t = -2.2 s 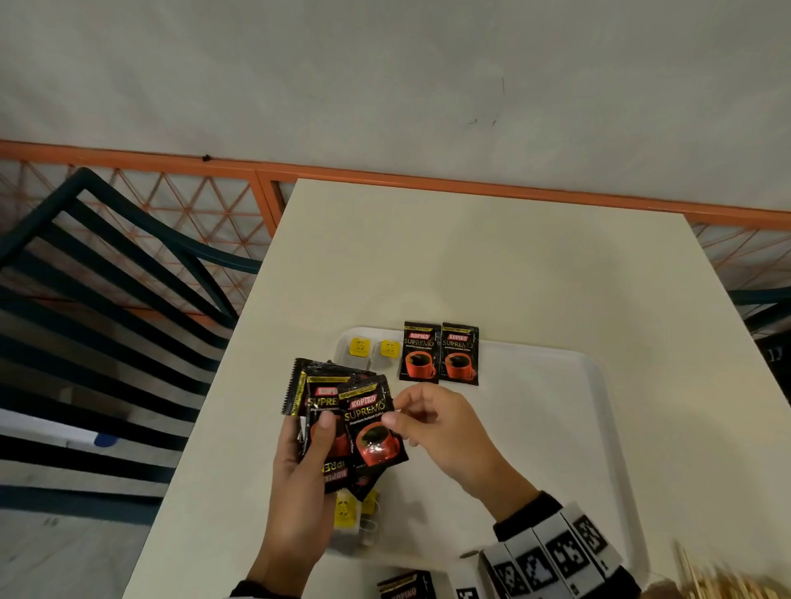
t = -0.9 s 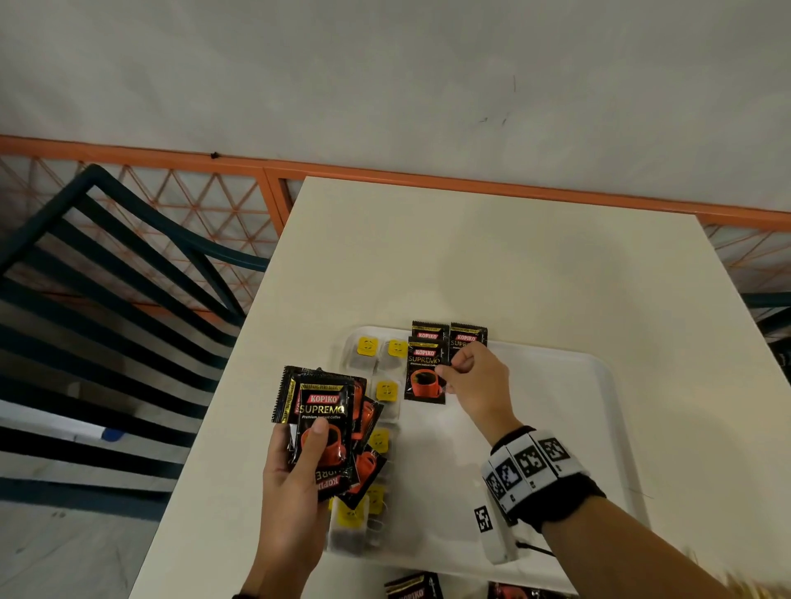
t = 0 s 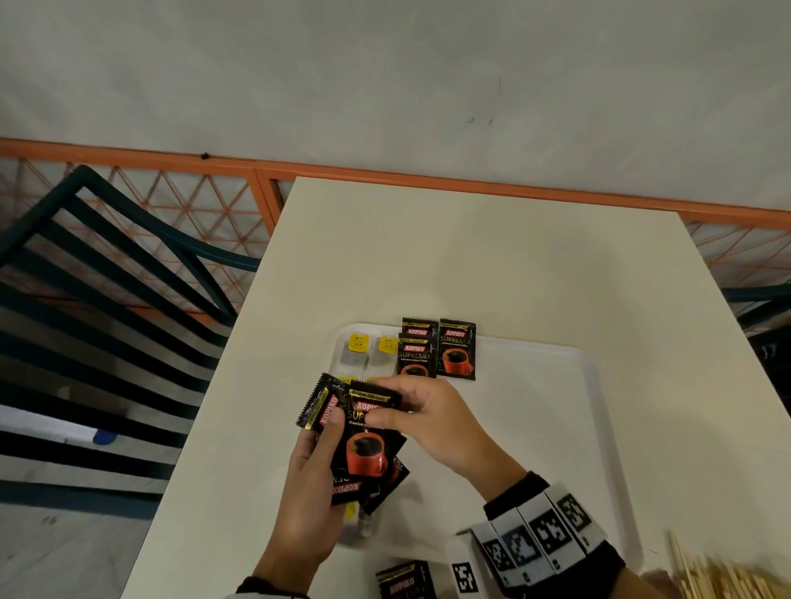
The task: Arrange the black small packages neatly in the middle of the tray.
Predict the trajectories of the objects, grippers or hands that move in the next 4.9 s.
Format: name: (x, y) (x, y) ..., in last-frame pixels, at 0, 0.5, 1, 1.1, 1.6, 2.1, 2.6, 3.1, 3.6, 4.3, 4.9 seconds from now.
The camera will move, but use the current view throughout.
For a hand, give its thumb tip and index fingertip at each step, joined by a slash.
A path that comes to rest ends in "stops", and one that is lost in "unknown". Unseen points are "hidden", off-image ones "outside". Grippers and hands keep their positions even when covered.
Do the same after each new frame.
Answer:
black coffee sachet: (370, 431) (452, 375) (455, 365) stops
black coffee sachet: hidden (340, 421) (348, 418) (346, 419) (356, 420) (355, 422) (367, 428) (413, 386) stops
black coffee sachet: hidden hidden hidden hidden hidden hidden hidden (345, 445) (353, 447) (383, 431) (456, 398)
bunch of black coffee sachets: (350, 447) (342, 448) (349, 448) (348, 449) (356, 449) (358, 449) (365, 462) (346, 460) (353, 462) (374, 463) (366, 464)
left hand: (340, 413)/(354, 395) (330, 420)/(335, 402) (336, 420)/(339, 404) (335, 422)/(339, 404) (343, 420)/(346, 403) (348, 424)/(350, 403) (376, 448)/(369, 406) (347, 457)/(340, 411) (352, 457)/(347, 413) (378, 445)/(372, 404) (366, 457)/(364, 413)
right hand: (366, 416)/(362, 381) (456, 369)/(457, 338) (460, 368)/(469, 365) (460, 367)/(474, 365) (463, 368)/(484, 358) (464, 363)/(480, 351) (381, 422)/(386, 416) (431, 397)/(436, 391) (426, 397)/(433, 390) (393, 438)/(399, 426) (471, 404)/(473, 398)

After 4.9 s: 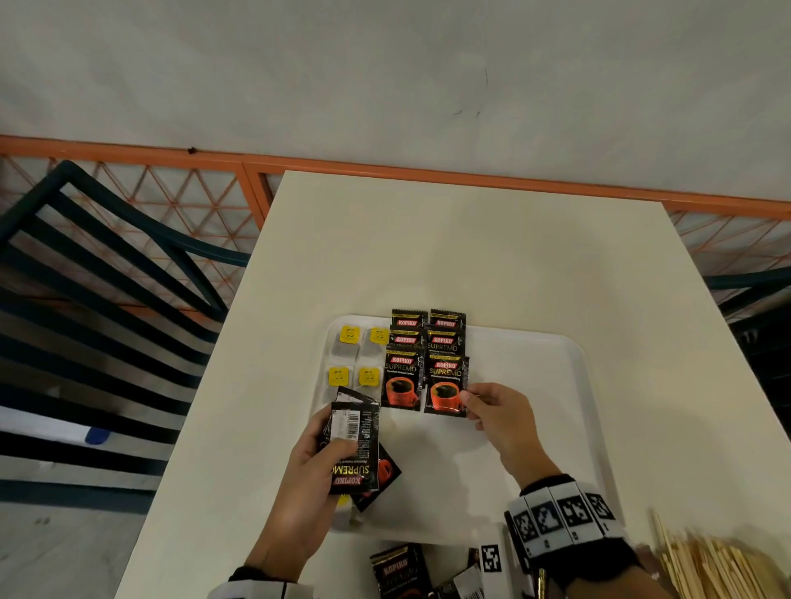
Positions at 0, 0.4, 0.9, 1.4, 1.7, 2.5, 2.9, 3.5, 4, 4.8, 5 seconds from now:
black coffee sachet: (446, 385) (440, 380) (441, 367) stops
black coffee sachet: (353, 447) (355, 447) (376, 431) (411, 406) (410, 402) (400, 393) (401, 396) (399, 380) stops
black coffee sachet: hidden hidden hidden (345, 442) (330, 444) (335, 446) (349, 443) (404, 420) (423, 467) (443, 399) (444, 399)
black coffee sachet: hidden hidden hidden (367, 488) (351, 490) (354, 492) (368, 490) (386, 470) (382, 469) (395, 423) (397, 416)
bunch of black coffee sachets: (358, 451) (360, 451) (370, 459) (352, 460) (336, 463) (340, 464) (355, 461) hidden hidden hidden hidden
left hand: (359, 445)/(357, 402) (360, 445)/(360, 404) (375, 433)/(374, 403) (348, 431)/(359, 413) (330, 434)/(341, 417) (332, 435)/(342, 417) (349, 432)/(357, 415) (368, 439)/(382, 416) (407, 450)/(394, 417) (396, 407)/(383, 390) (402, 402)/(384, 387)
right hand: (462, 391)/(463, 386) (456, 382)/(463, 380) (388, 418)/(391, 409) (447, 374)/(427, 397) (423, 401)/(423, 400) (406, 397)/(420, 384) (409, 390)/(416, 386) (431, 434)/(430, 420) (441, 465)/(441, 436) (459, 397)/(463, 389) (461, 393)/(465, 385)

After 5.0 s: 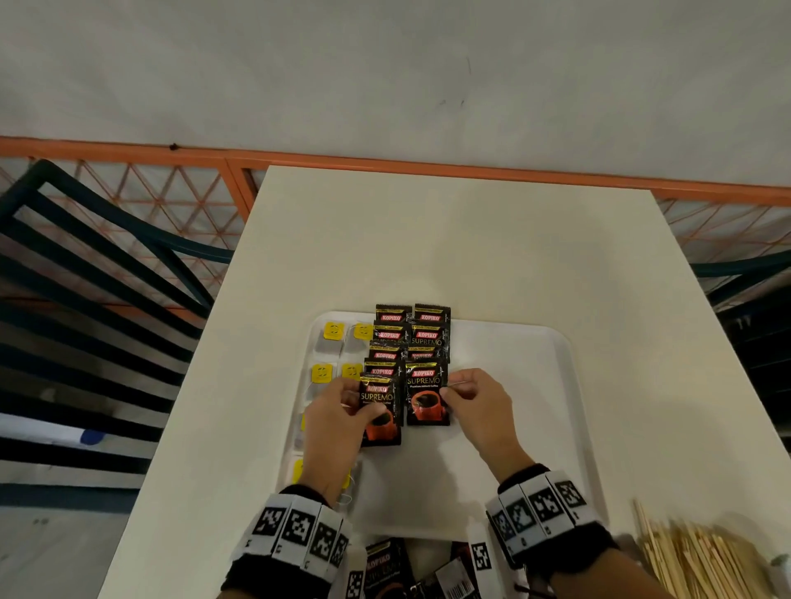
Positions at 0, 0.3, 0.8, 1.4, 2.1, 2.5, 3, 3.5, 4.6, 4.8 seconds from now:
black coffee sachet: (428, 393) (425, 393) (422, 378) stops
black coffee sachet: hidden hidden hidden hidden hidden hidden hidden outside (421, 435) (421, 430)
black coffee sachet: hidden hidden hidden hidden hidden hidden hidden (323, 563) (254, 495) (263, 495)
bunch of black coffee sachets: (395, 572) (395, 572) (395, 572) outside outside outside (401, 594) (344, 543) (289, 502) (296, 505)
left hand: (383, 398)/(365, 383) (382, 405)/(365, 384) (371, 417)/(364, 408) outside/(373, 557) outside outside outside outside/(388, 526) (285, 533)/(308, 491) (298, 536)/(318, 497)
right hand: (445, 387)/(449, 379) (445, 385)/(448, 376) (460, 404)/(458, 397) outside/(439, 570) outside (496, 569)/(478, 541) outside (494, 566)/(488, 529) (433, 434)/(440, 428) (434, 428)/(441, 420)

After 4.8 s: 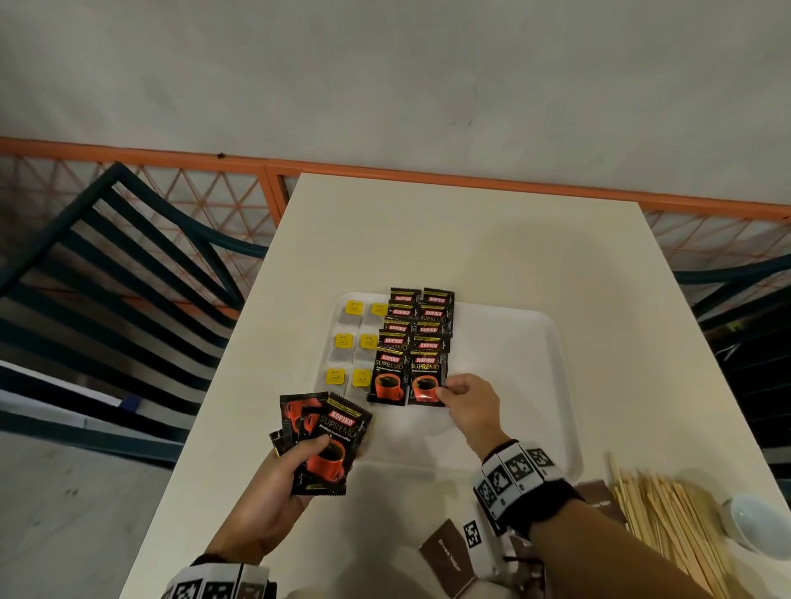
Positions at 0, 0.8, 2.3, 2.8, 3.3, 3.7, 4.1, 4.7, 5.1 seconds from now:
black coffee sachet: (331, 445) (380, 428) (385, 412) (387, 417) (387, 417) (387, 417) (387, 417) (379, 414) (379, 412)
black coffee sachet: hidden (351, 441) (359, 434) (397, 442) (399, 457) (431, 400) (430, 403) (429, 388) (429, 388)
black coffee sachet: (300, 415) (337, 399) (330, 404) (357, 404) (376, 404) (330, 387) (325, 388) (318, 391) (318, 392)
black coffee sachet: hidden hidden hidden (324, 434) (336, 433) (303, 429) (299, 429) (290, 432) (291, 433)
bunch of black coffee sachets: (320, 442) (341, 430) (339, 430) (346, 417) (360, 416) (318, 404) (313, 405) (306, 408) (306, 410)
left hand: (328, 443)/(342, 424) (362, 426)/(368, 404) (356, 436)/(355, 409) (368, 448)/(368, 421) (362, 431)/(364, 416) (317, 417)/(325, 404) (313, 418)/(321, 404) (305, 420)/(310, 405) (305, 423)/(312, 409)
right hand: (437, 388)/(444, 383) (382, 424)/(379, 404) (401, 387)/(407, 394) (401, 432)/(406, 415) (412, 437)/(410, 436) (449, 407)/(452, 404) (452, 408)/(455, 404) (388, 447)/(396, 434) (394, 417)/(407, 413)

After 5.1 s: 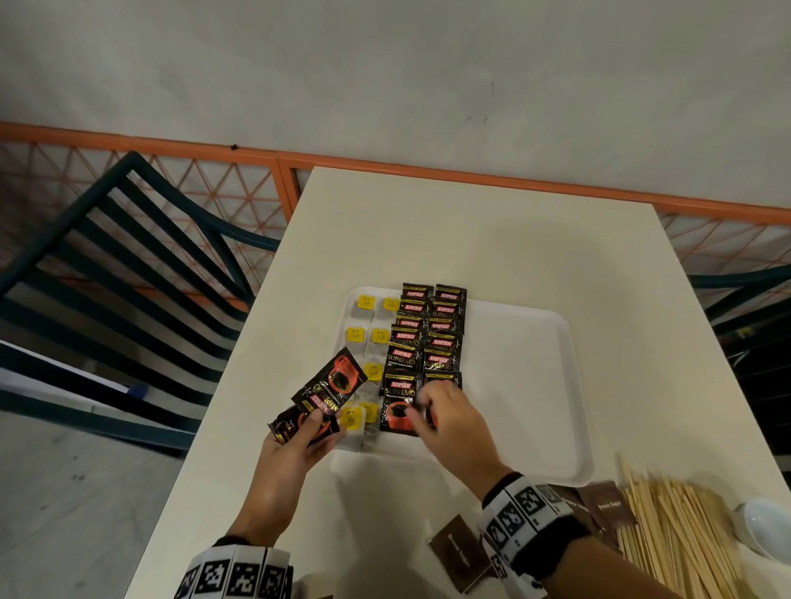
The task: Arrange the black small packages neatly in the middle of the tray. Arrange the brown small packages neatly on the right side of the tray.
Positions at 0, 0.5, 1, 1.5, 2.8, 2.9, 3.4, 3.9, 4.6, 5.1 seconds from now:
black coffee sachet: (441, 382) (442, 401) (437, 403) (438, 387) stops
black coffee sachet: (331, 384) (342, 384) (350, 388) (411, 428) (391, 445) (382, 444) (398, 425) stops
black coffee sachet: (303, 424) (312, 422) (320, 422) (359, 429) hidden hidden (430, 435) (433, 433) (442, 439) (442, 439)
bunch of black coffee sachets: (319, 401) (329, 400) (338, 403) (359, 429) hidden hidden hidden hidden hidden hidden
bunch of brown sugar packets: hidden hidden hidden hidden hidden hidden (572, 529) (572, 529) (553, 553) (464, 531)
left hand: (318, 414)/(325, 401) (329, 411)/(334, 397) (337, 415)/(345, 402) (375, 425)/(382, 418) (376, 422)/(380, 406) (372, 419)/(373, 411) (341, 450)/(350, 445) (393, 509)/(401, 502) (471, 570)/(481, 523) (471, 516)/(468, 516)
right hand: (406, 411)/(419, 407) (447, 414)/(468, 393) (442, 408)/(461, 390) (412, 412)/(405, 400) (397, 425)/(393, 414) (394, 428)/(394, 427) (411, 413)/(417, 416) (430, 423)/(435, 425) (546, 550)/(556, 484) (570, 513)/(554, 480)

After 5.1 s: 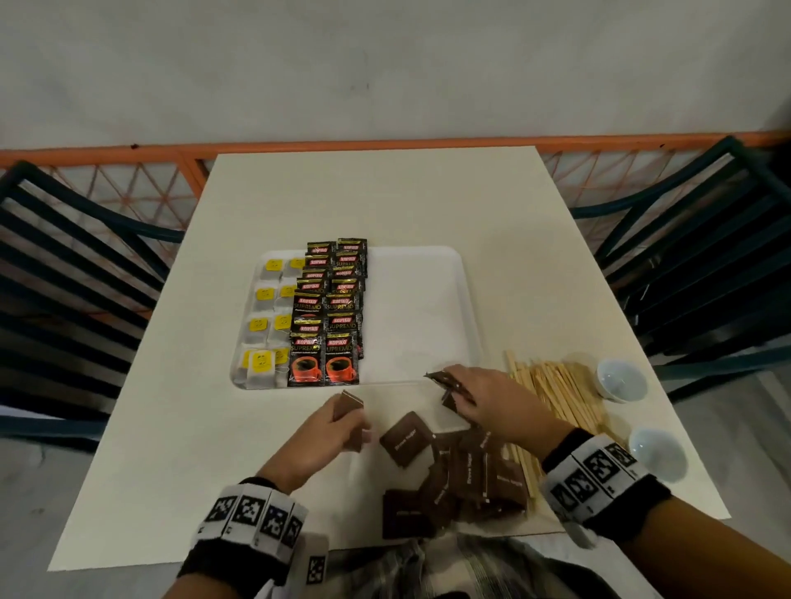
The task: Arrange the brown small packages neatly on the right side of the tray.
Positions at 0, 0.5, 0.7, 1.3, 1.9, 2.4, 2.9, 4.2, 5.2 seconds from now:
bunch of brown sugar packets: (350, 417) (378, 361) (357, 377) (315, 419) (267, 453) (288, 444) (290, 394) (306, 288) (309, 275)
brown sugar packet: hidden hidden hidden hidden (389, 437) (392, 414) (312, 362) (407, 276) (383, 252)
left hand: (366, 413)/(366, 415) (337, 333)/(402, 342) (339, 329)/(394, 352) (315, 391)/(328, 367) (268, 420)/(275, 403) (292, 423)/(304, 387) (303, 378)/(326, 371) (309, 292)/(307, 265) (314, 282)/(314, 260)
right hand: (447, 392)/(437, 372) (379, 351)/(375, 333) (345, 399)/(342, 360) (376, 450)/(382, 417) (392, 451)/(377, 408) (395, 419)/(387, 398) (312, 370)/(313, 353) (418, 284)/(415, 277) (395, 252)/(400, 249)

